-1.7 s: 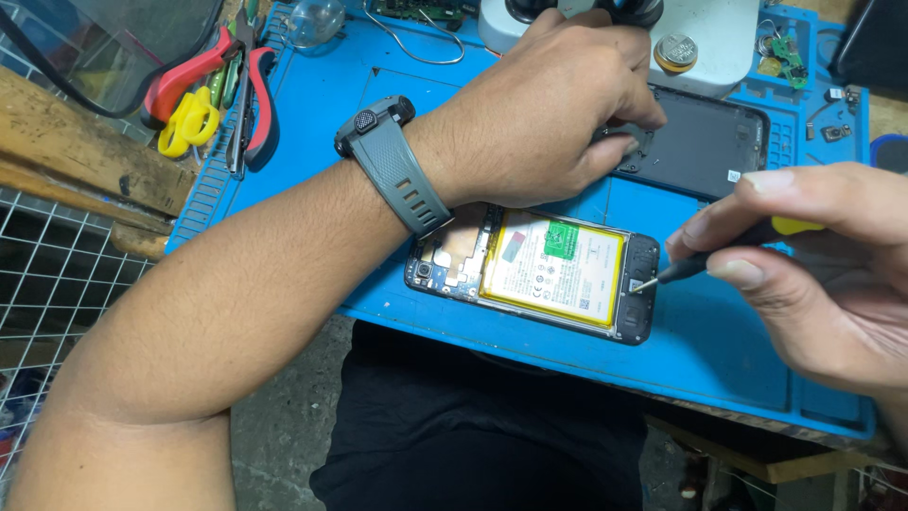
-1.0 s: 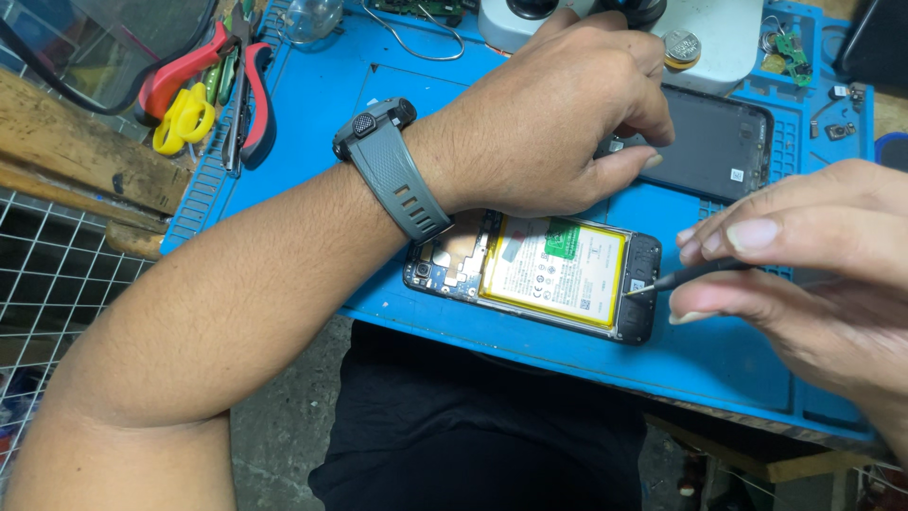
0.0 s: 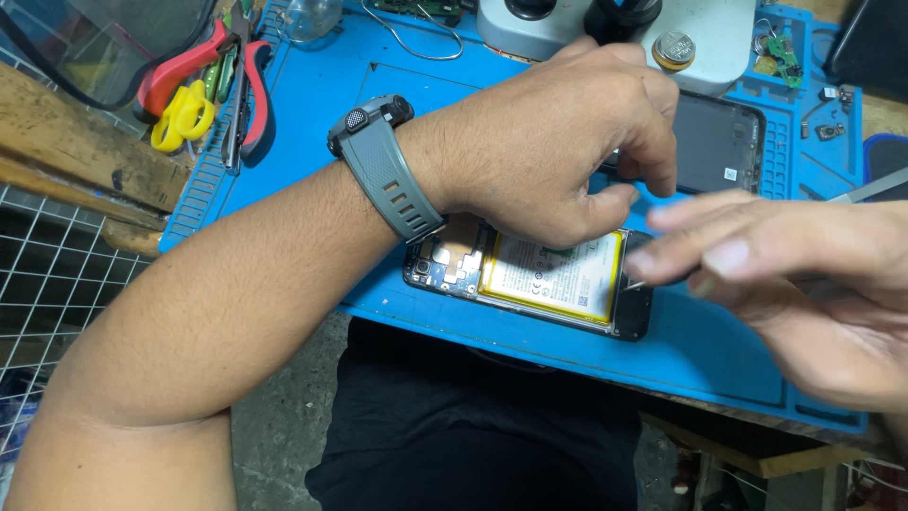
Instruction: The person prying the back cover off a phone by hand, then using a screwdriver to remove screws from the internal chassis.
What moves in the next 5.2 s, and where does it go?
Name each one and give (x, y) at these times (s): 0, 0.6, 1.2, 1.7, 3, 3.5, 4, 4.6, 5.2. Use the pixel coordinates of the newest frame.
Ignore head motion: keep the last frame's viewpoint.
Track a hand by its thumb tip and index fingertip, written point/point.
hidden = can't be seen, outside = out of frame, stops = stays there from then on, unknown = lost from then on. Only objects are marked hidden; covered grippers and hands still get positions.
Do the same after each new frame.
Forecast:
black precision screwdriver with yellow cap: (724, 270) (711, 255) (713, 270) (731, 246) (749, 236) (723, 257) (735, 261) (711, 231) (734, 194)
opened phone with yellow-edged battery: (531, 270) (529, 271) (528, 272) (528, 272) (527, 270) (527, 270) (527, 270) (512, 248) (513, 249)
left hand: (626, 204)/(649, 196) (594, 294)/(621, 288) (615, 315)/(623, 297) (617, 307)/(615, 294) (639, 170)/(643, 161) (639, 197)/(648, 183) (603, 351)/(641, 242) (583, 324)/(616, 230) (636, 274)/(634, 256)
right hand: (696, 285)/(703, 251) (723, 272)/(722, 223) (713, 277)/(730, 228) (712, 267)/(738, 184) (701, 260)/(752, 190) (730, 251)/(729, 222) (704, 273)/(722, 243) (714, 242)/(737, 179) (732, 220)/(782, 124)

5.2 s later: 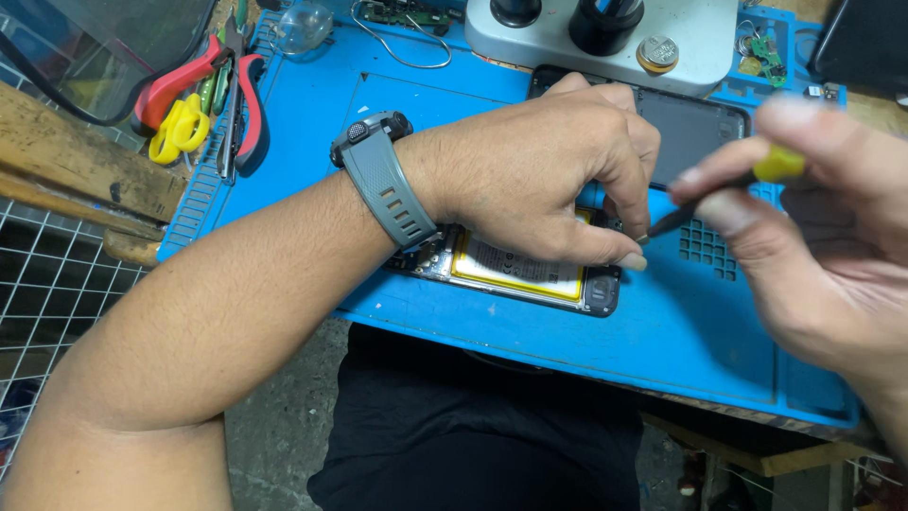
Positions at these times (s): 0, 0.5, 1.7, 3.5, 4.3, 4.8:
black precision screwdriver with yellow cap: (717, 193) (714, 196) (712, 231) (682, 223) (705, 241) (709, 241)
left hand: (626, 273)/(624, 255) (624, 275)/(615, 262) (625, 150)/(625, 146) outside (602, 286)/(607, 244) (624, 294)/(630, 277)
right hand: (716, 218)/(759, 123) (716, 215)/(752, 134) (704, 235)/(727, 161) (683, 241)/(697, 163) (698, 272)/(699, 206) (714, 247)/(728, 194)

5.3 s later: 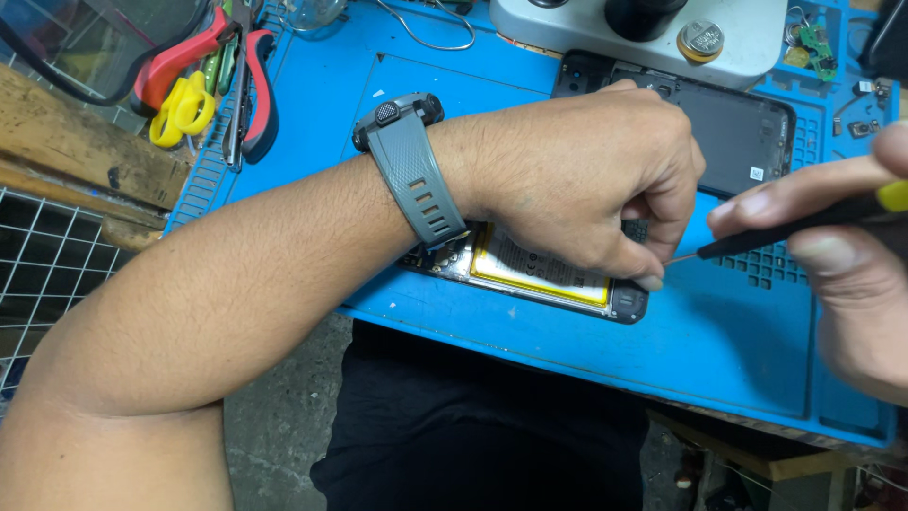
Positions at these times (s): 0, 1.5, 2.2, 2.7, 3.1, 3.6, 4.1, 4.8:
black precision screwdriver with yellow cap: (787, 230) (727, 312) (746, 300) (748, 296) (803, 237) (781, 258) (777, 265) (731, 303)
left hand: (656, 291)/(637, 266) (613, 272)/(631, 244) (627, 331)/(642, 313) (641, 327)/(643, 308) (640, 299)/(619, 264) (620, 266)/(640, 244) (671, 135)/(681, 116) (662, 155)/(675, 131)
right hand: (813, 231)/(804, 171) (713, 309)/(731, 275) (745, 336)/(772, 256) (749, 324)/(774, 257) (845, 233)/(813, 227) (798, 268)/(797, 210) (783, 258)/(784, 239) (678, 319)/(747, 266)

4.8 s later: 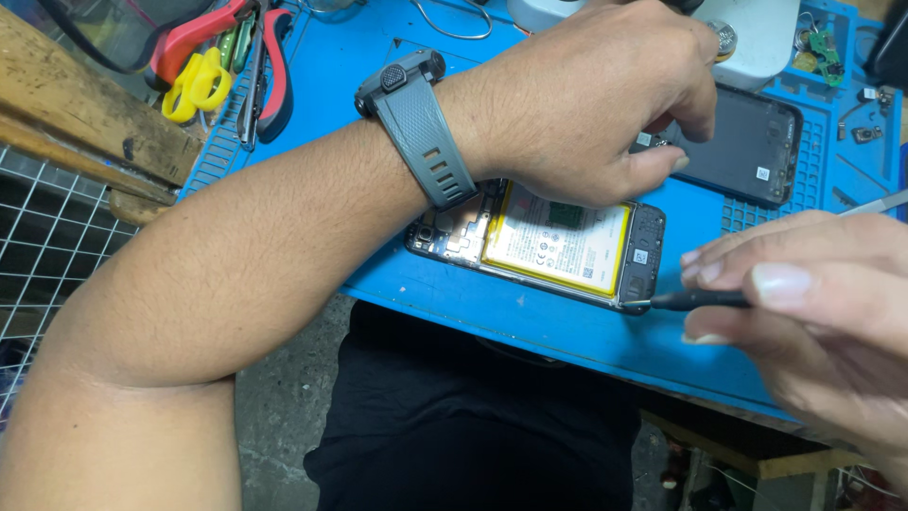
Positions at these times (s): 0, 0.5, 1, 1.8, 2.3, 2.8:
black precision screwdriver with yellow cap: (738, 298) (739, 283) (742, 316) (757, 310) (771, 287) hidden
left hand: (672, 153)/(686, 131) (626, 230)/(637, 194) (601, 327)/(615, 293) (615, 298)/(617, 296) (604, 346)/(627, 284) (677, 127)/(669, 116)
right hand: (682, 314)/(756, 261) (720, 315)/(764, 244) (697, 354)/(758, 301) (705, 323)/(764, 266) (770, 300)/(795, 241) unknown

